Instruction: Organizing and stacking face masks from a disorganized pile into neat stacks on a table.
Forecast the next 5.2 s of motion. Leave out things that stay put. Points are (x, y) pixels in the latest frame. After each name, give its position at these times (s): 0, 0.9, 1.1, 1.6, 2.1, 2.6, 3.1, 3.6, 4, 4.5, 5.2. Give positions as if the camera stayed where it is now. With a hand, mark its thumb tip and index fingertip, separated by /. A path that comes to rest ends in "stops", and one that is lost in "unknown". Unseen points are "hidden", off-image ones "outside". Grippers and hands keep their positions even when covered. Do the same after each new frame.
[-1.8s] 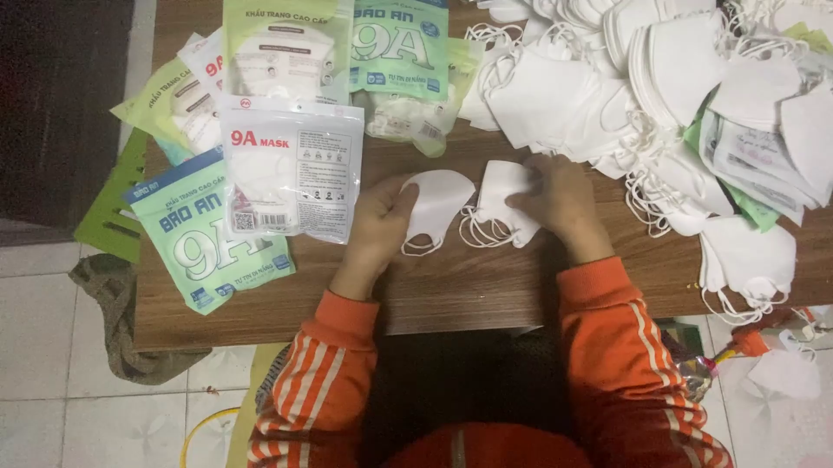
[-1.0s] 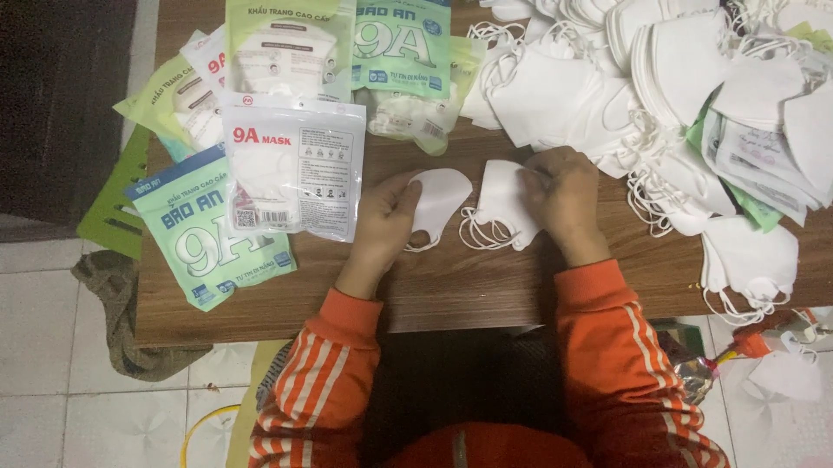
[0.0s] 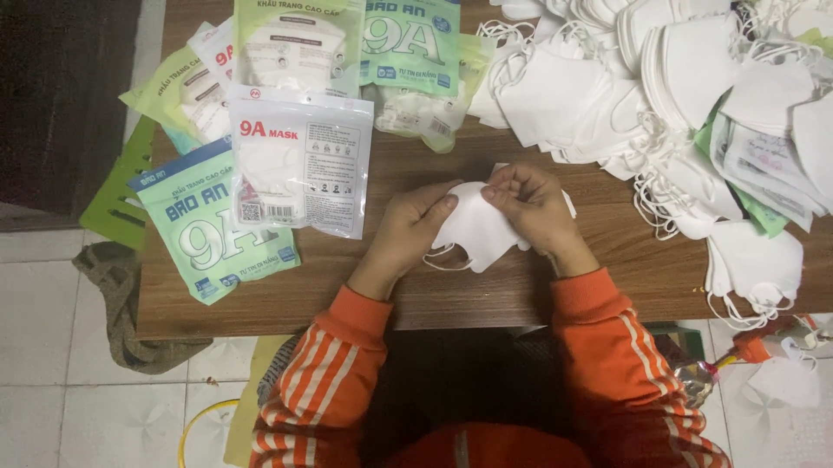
stack of folded white masks: (450, 216) (435, 179) (438, 181) (437, 181) (437, 183) (439, 183) (448, 188) (456, 214) (439, 184) (431, 179) (458, 214)
white folded mask: hidden (516, 202) (515, 202) (511, 212) (507, 219) (504, 220) (482, 223) (474, 226) hidden hidden hidden
white folded mask: hidden hidden hidden hidden hidden hidden hidden hidden (495, 210) (490, 213) (478, 224)
left hand: (454, 195)/(465, 187) (410, 171)/(419, 152) (417, 171)/(425, 155) (417, 169)/(426, 154) (419, 172)/(424, 156) (421, 172)/(429, 158) (434, 180)/(437, 171) (451, 189)/(461, 180) (415, 175)/(420, 157) (404, 165)/(408, 147) (451, 185)/(455, 176)
right hand: (482, 188)/(487, 185) (532, 199)/(542, 172) (530, 200)/(539, 176) (524, 196)/(527, 179) (522, 196)/(521, 187) (512, 209)/(515, 193) (490, 205)/(498, 193) (474, 206)/(479, 196) (517, 192)/(525, 174) (512, 203)/(513, 191) (484, 198)/(486, 192)

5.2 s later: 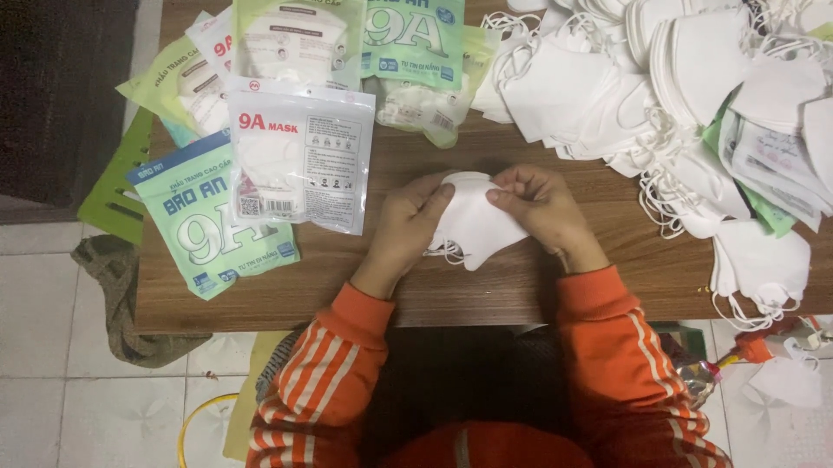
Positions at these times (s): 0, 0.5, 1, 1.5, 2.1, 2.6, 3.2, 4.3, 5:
stack of folded white masks: (461, 211) (449, 187) (445, 178) (445, 179) (444, 181) (448, 186) (449, 187) (449, 191) (461, 200)
white folded mask: hidden (553, 91) (553, 87) (560, 205) (560, 205) (560, 205) hidden hidden hidden
bunch of white masks: hidden hidden hidden (564, 80) (549, 87) (634, 111) (563, 201) (567, 196) (567, 196)
left hand: (454, 182)/(459, 172) (423, 164)/(427, 152) (413, 161)/(422, 144) (416, 165)/(422, 147) (414, 164)/(422, 146) (416, 170)/(429, 147) (419, 168)/(427, 148) (424, 170)/(431, 153) (435, 174)/(440, 161)
right hand: (487, 195)/(490, 188) (531, 154)/(534, 137) (569, 96)/(567, 84) (573, 148)/(578, 124) (544, 123)/(562, 84) (682, 103)/(670, 121) (578, 197)/(590, 173) (560, 190)/(565, 159) (564, 187)/(569, 164)

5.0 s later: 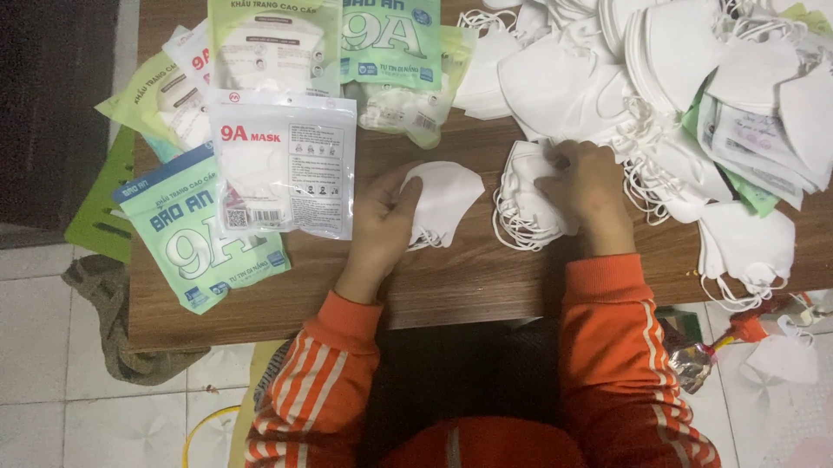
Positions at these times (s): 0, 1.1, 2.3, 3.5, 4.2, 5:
stack of folded white masks: (442, 199) (447, 215) (453, 208) (449, 217) (455, 213) (453, 211)
white folded mask: (536, 189) (468, 225) hidden hidden hidden hidden
white folded mask: hidden (542, 184) (542, 184) (464, 229) hidden hidden
left hand: (415, 175)/(420, 162) (435, 181)/(441, 174) (431, 196)/(445, 185) (451, 196)/(455, 194) (438, 189)/(443, 189) (439, 187)/(442, 188)
right hand: (547, 180)/(550, 157) (460, 209)/(469, 198) (535, 183)/(541, 153) (450, 233)/(459, 206) (539, 181)/(557, 155) (541, 183)/(545, 162)

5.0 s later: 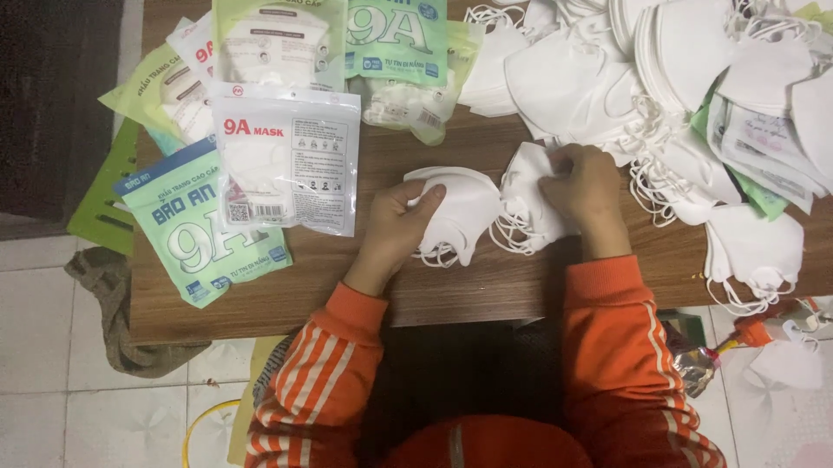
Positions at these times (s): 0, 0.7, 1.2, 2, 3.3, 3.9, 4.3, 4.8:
white folded mask: (535, 190) (514, 205) (475, 225) hidden hidden hidden hidden hidden
white folded mask: hidden hidden hidden (536, 191) (494, 246) (482, 236) (482, 229) (472, 223)
left hand: (443, 186)/(446, 186) (430, 175)/(434, 177) (448, 189)/(461, 197) (431, 183)/(426, 181) (437, 187)/(434, 185) (444, 186)/(447, 185) (444, 186)/(459, 196) (457, 191)/(456, 188)
right hand: (546, 182)/(551, 162) (524, 180)/(523, 171) (475, 197)/(477, 190) (542, 184)/(560, 155) (507, 227)/(504, 217) (488, 212)/(484, 213) (473, 202)/(480, 202) (475, 203)/(479, 198)

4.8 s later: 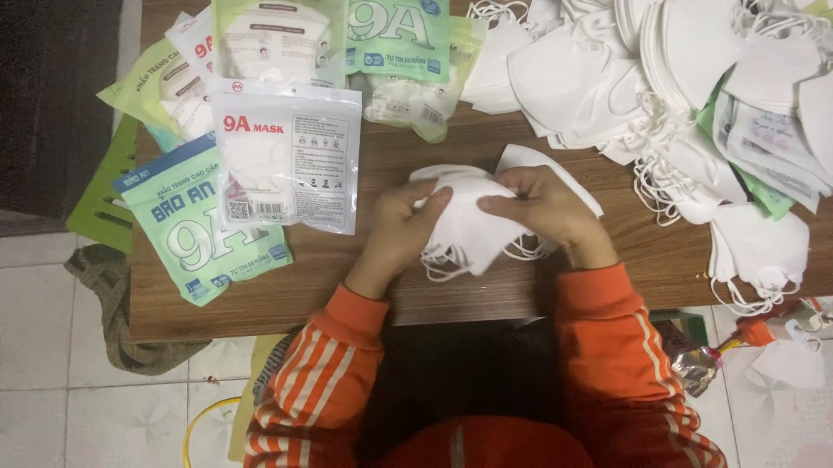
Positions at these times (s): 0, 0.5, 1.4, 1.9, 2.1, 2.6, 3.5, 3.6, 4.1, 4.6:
stack of folded white masks: (462, 217) (447, 189) (438, 186) (453, 206) (453, 206) (457, 198) (448, 193) (445, 193) (458, 215) (466, 216)
white folded mask: hidden (529, 191) (534, 170) (477, 211) (477, 211) hidden hidden hidden hidden hidden
white folded mask: hidden hidden hidden hidden hidden (545, 191) (545, 175) (542, 199) (480, 219) (476, 218)
left hand: (458, 188)/(457, 186) (421, 166)/(432, 165) (419, 165)/(425, 160) (436, 176)/(444, 181) (436, 174)/(447, 182) (430, 172)/(429, 171) (426, 171)/(419, 170) (424, 169)/(419, 167) (445, 183)/(450, 183) (450, 191)/(449, 186)
right hand: (476, 201)/(480, 196) (533, 196)/(549, 163) (571, 144)/(574, 139) (489, 182)/(492, 175) (487, 181)/(492, 175) (559, 171)/(571, 158) (576, 145)/(580, 142) (563, 159)/(566, 152) (490, 184)/(494, 177) (496, 181)/(495, 173)

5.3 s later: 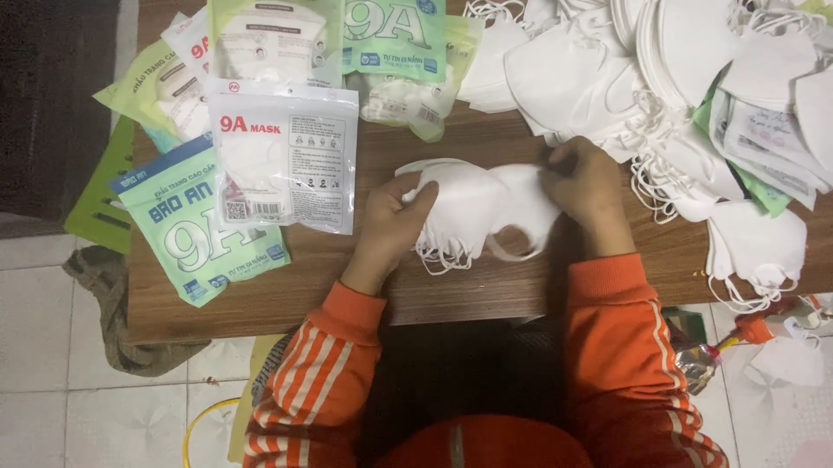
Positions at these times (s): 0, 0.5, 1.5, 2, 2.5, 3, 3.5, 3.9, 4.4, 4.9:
stack of folded white masks: (458, 207) (456, 204) (470, 221) (471, 214) (473, 202) (478, 202) (462, 211) stops
white folded mask: (523, 202) (508, 217) (480, 212) hidden hidden hidden hidden hidden hidden hidden
large white folded mask: hidden hidden (555, 78) (555, 78) (555, 78) (584, 60) (478, 162) (464, 168) (397, 137) (391, 138)
bunch of large white masks: hidden hidden hidden hidden hidden hidden (553, 68) (553, 68) (553, 68) (587, 44)
left hand: (439, 179)/(434, 175) (432, 179)/(429, 175) (445, 186)/(450, 168) (449, 180)/(449, 172) (449, 169)/(438, 166) (448, 170)/(436, 166) (423, 159)/(444, 153) (423, 158)/(445, 159) (345, 132)/(367, 124) (336, 139)/(358, 145)
right hand: (550, 177)/(554, 160) (507, 200)/(519, 179) (486, 182)/(492, 174) (491, 165)/(490, 163) (538, 130)/(561, 87) (639, 88)/(641, 74) (525, 149)/(516, 147) (504, 163)/(498, 160) (537, 119)/(551, 85) (623, 73)/(629, 41)

